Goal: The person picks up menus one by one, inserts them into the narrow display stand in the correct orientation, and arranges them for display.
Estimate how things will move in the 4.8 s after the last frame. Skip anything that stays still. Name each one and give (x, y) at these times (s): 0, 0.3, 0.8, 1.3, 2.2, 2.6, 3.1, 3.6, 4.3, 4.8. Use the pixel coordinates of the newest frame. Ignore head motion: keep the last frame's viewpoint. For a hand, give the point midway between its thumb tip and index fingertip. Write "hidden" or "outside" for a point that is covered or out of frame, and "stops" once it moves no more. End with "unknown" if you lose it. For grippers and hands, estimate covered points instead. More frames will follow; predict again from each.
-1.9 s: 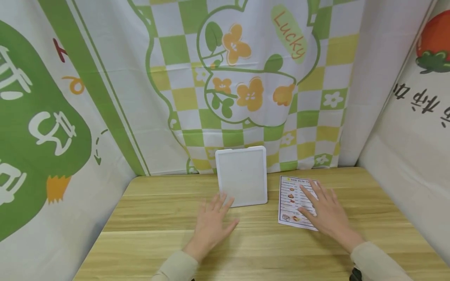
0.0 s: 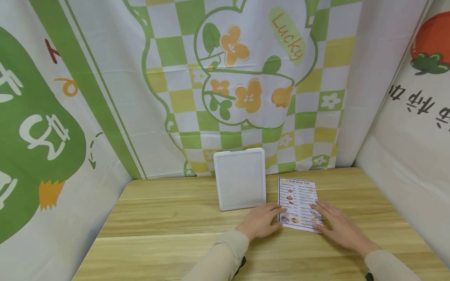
printed dim sum menu sheet: (298, 205) (299, 205) (298, 206) (299, 206) (299, 204) (299, 203) (301, 204) (303, 207) (304, 215) (302, 215)
left hand: (277, 214) (280, 214) (281, 215) (281, 215) (282, 215) (281, 215) (275, 209) (273, 205) (273, 208) (271, 211)
right hand: (303, 213) (303, 213) (304, 217) (304, 217) (308, 208) (310, 205) (311, 206) (313, 207) (318, 210) (317, 211)

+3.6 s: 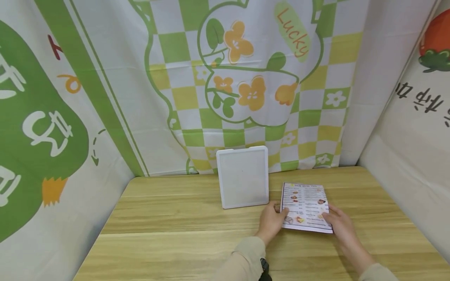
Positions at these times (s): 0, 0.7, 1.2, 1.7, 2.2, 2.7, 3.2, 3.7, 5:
printed dim sum menu sheet: (306, 206) (307, 215) (305, 214) (297, 212) (290, 208) (275, 198) (261, 190) (252, 179) (244, 148)
left hand: (276, 203) (276, 207) (274, 210) (265, 208) (257, 205) (243, 199) (229, 191) (222, 184) (216, 158)
right hand: (317, 206) (322, 210) (321, 211) (314, 210) (306, 202) (291, 194) (276, 184) (268, 175) (261, 150)

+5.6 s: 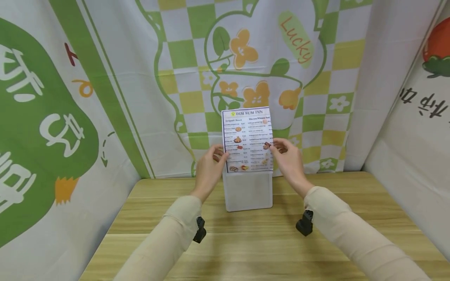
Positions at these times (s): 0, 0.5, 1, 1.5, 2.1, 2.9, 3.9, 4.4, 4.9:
printed dim sum menu sheet: (247, 140) (247, 132) (245, 123) (242, 116) (240, 117) (241, 127) (245, 139) (245, 144) (245, 149)
left hand: (221, 150) (219, 143) (218, 135) (218, 130) (217, 131) (217, 139) (218, 143) stops
right hand: (264, 143) (263, 135) (261, 128) (259, 120) (258, 121) (257, 130) (257, 140) (259, 133) (258, 138)

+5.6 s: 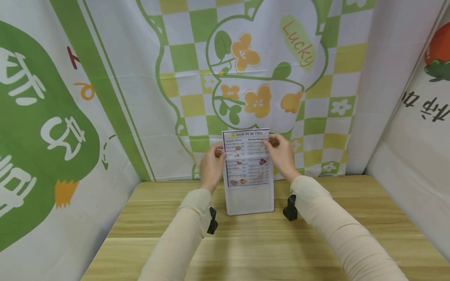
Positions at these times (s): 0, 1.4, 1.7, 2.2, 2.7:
printed dim sum menu sheet: (247, 158) (247, 171) (247, 171) (248, 174) (249, 178)

